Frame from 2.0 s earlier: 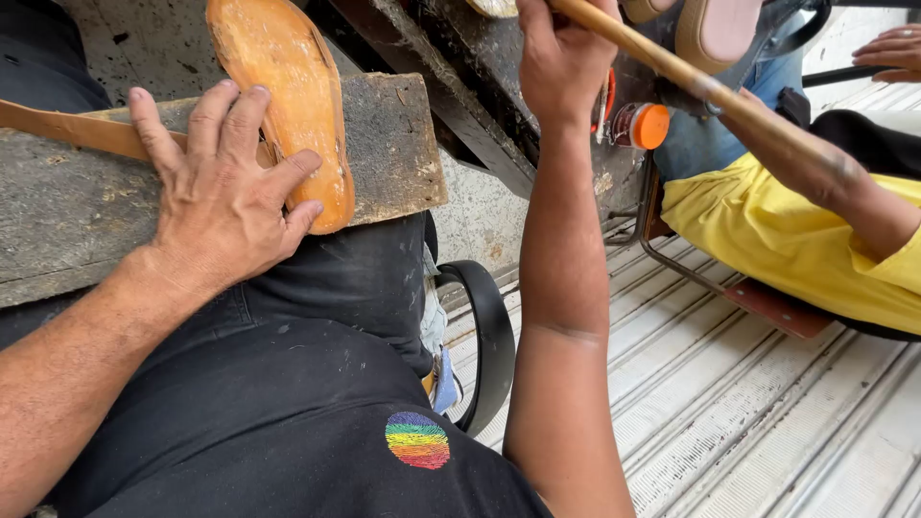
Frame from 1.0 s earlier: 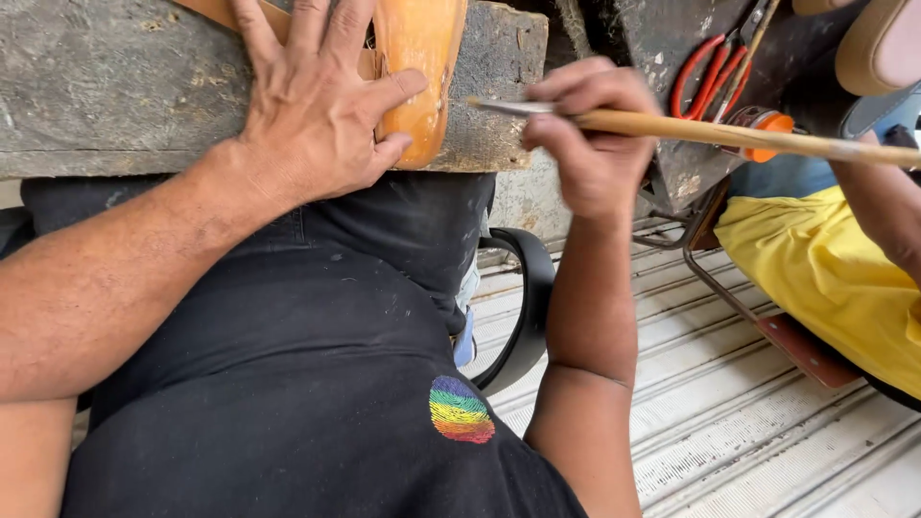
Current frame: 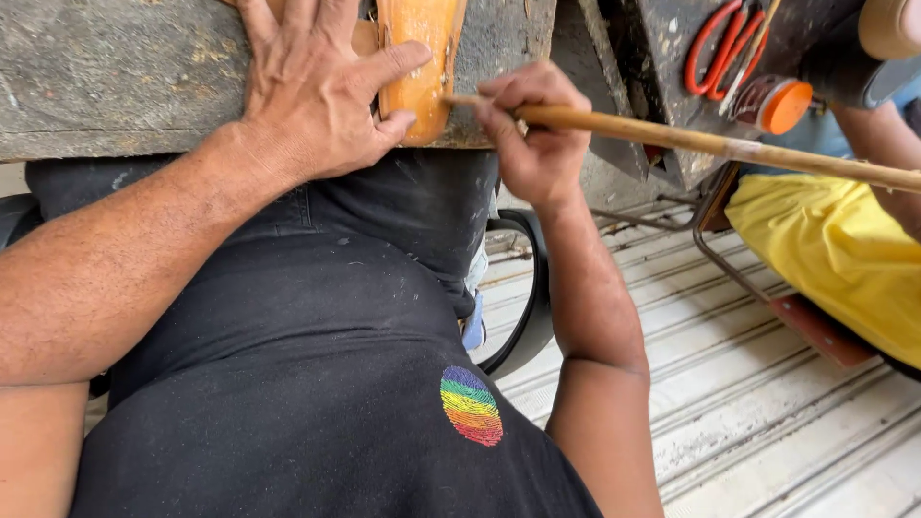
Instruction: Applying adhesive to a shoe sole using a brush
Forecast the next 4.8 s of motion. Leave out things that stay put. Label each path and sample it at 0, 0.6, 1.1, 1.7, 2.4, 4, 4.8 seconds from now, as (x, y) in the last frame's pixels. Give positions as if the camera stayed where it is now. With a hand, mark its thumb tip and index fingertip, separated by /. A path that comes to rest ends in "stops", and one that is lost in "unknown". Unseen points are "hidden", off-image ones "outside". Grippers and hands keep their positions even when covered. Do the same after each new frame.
long wooden-handled brush: (691, 141) (668, 181) outside (826, 70) (695, 77) (636, 131) outside
orange sandal sole with leather strap: (422, 40) (419, 49) (419, 9) outside (400, 48) (394, 66) (411, 51)
left hand: (405, 113)/(423, 52) (407, 103)/(420, 44) (380, 166)/(407, 124) (398, 154)/(395, 141) (403, 113)/(406, 95) (385, 92)/(385, 13) (392, 108)/(398, 40)
right hand: (479, 102)/(498, 105) (478, 106)/(483, 124) outside outside (470, 60)/(499, 62) (413, 115)/(430, 125) outside

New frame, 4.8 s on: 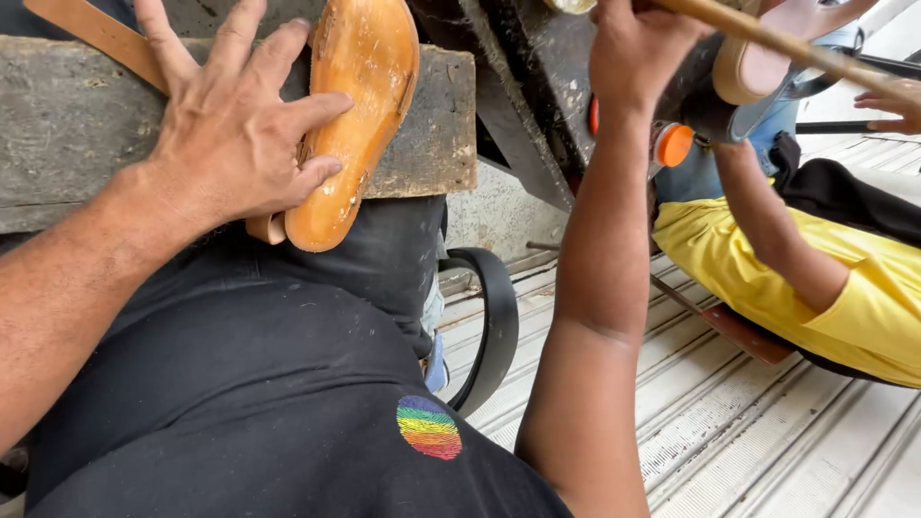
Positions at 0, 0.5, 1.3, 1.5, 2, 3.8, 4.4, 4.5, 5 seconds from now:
long wooden-handled brush: (770, 39) (664, 112) (495, 228) (516, 281) (499, 266) hidden (618, 167) (612, 165) (615, 154)
orange sandal sole with leather strap: (353, 118) (354, 93) (355, 98) (352, 101) (347, 108) (362, 109) (369, 127) stops
left hand: (338, 166)/(341, 110) (339, 136)/(326, 76) (330, 97)/(311, 106) (331, 96)/(317, 101) (327, 103)/(310, 106) (318, 148)/(343, 90) (347, 148)/(346, 108) (347, 146)/(347, 104) (347, 157)/(347, 103)
right hand: outside/(610, 9) outside (349, 202)/(357, 210) (332, 213)/(344, 220) (353, 162)/(364, 180) unknown

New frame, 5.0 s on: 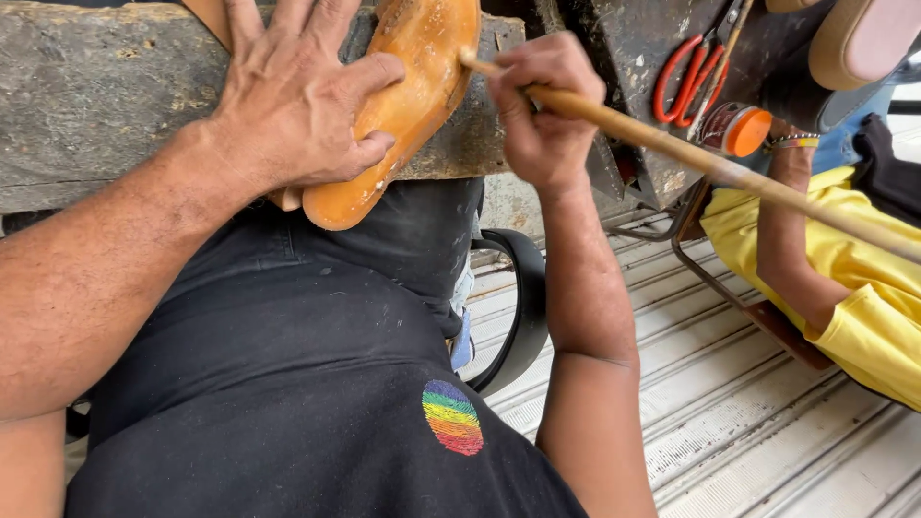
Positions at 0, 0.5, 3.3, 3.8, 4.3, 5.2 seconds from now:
long wooden-handled brush: (684, 152) (669, 130) outside (790, 116) (662, 179) (620, 270)
orange sandal sole with leather strap: (404, 104) (397, 107) (401, 112) (401, 112) (431, 130) (394, 139)
right hand: (494, 74)/(506, 85) (463, 98)/(472, 116) outside (670, 76)/(684, 74) (468, 127)/(469, 136) (470, 137)/(458, 158)

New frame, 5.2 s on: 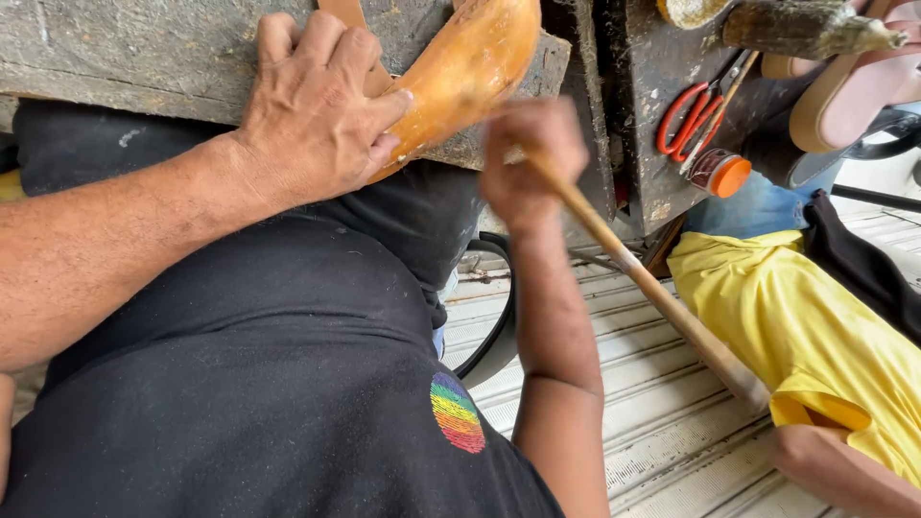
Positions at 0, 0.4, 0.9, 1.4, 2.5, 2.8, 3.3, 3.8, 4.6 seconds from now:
long wooden-handled brush: (626, 259) (696, 245) (691, 179) (686, 225) (777, 144) (676, 180) (752, 193) outside outside
orange sandal sole with leather strap: (439, 98) (428, 126) (441, 125) (443, 118) (449, 116) (477, 90) (631, 142) outside outside
left hand: (385, 125)/(386, 106) (380, 175)/(367, 149) (442, 159)/(443, 89) (430, 159)/(447, 78) (433, 153)/(447, 90) (454, 114)/(515, 25) (579, 222)/(717, 78) (370, 33)/outside outside
right hand: (507, 113)/(492, 131) (592, 115)/(606, 127) (532, 127)/(543, 140) (551, 117)/(562, 128) (617, 67)/(627, 86) (509, 204)/(535, 206) (556, 195)/(590, 201) (886, 134)/outside outside

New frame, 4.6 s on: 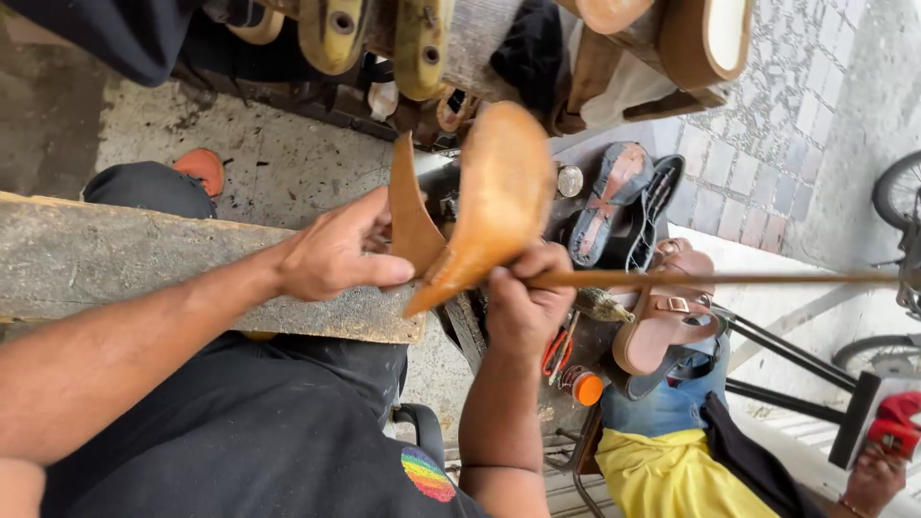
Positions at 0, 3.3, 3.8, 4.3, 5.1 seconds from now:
long wooden-handled brush: (691, 279) (528, 428) (543, 467) (529, 343) (529, 328)
orange sandal sole with leather strap: (486, 213) (395, 47) hidden hidden hidden
cream sole with tan rim: hidden hidden hidden (311, 266) (331, 284)
right hand: (496, 269)/(523, 278) (467, 410)/(475, 419) (478, 428)/(484, 429) (508, 408)/(520, 388) (522, 362)/(540, 352)

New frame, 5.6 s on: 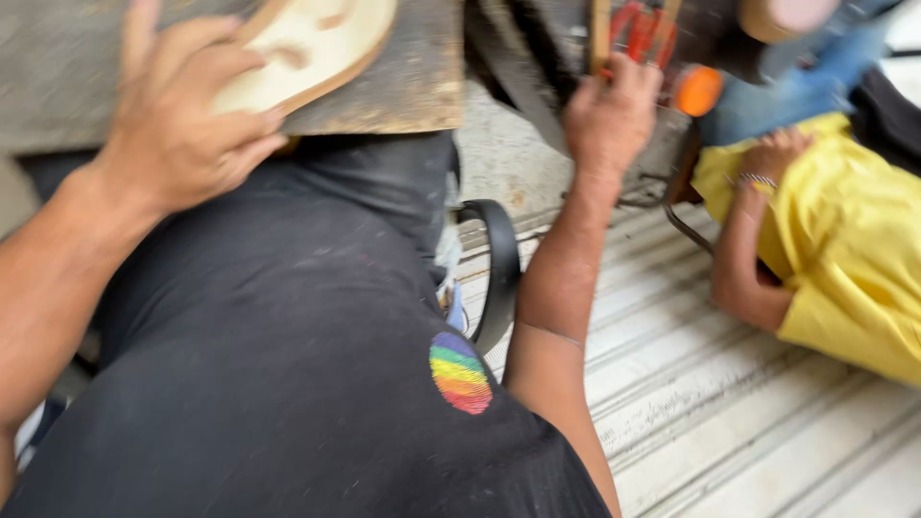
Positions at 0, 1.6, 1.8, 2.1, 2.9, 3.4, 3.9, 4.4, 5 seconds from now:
long wooden-handled brush: (599, 43) (593, 10) stops
cream sole with tan rim: (295, 55) (266, 56) stops
left hand: (290, 134)/(268, 132) (232, 167)/(128, 26) (235, 172)/(139, 38) (239, 163)/(149, 44) (244, 152)/(159, 54) (247, 146)/(158, 56) (244, 151)/(156, 57) (252, 150)/(159, 53) (246, 173)/(158, 52)
right hand: (593, 84)/(606, 62) outside unknown

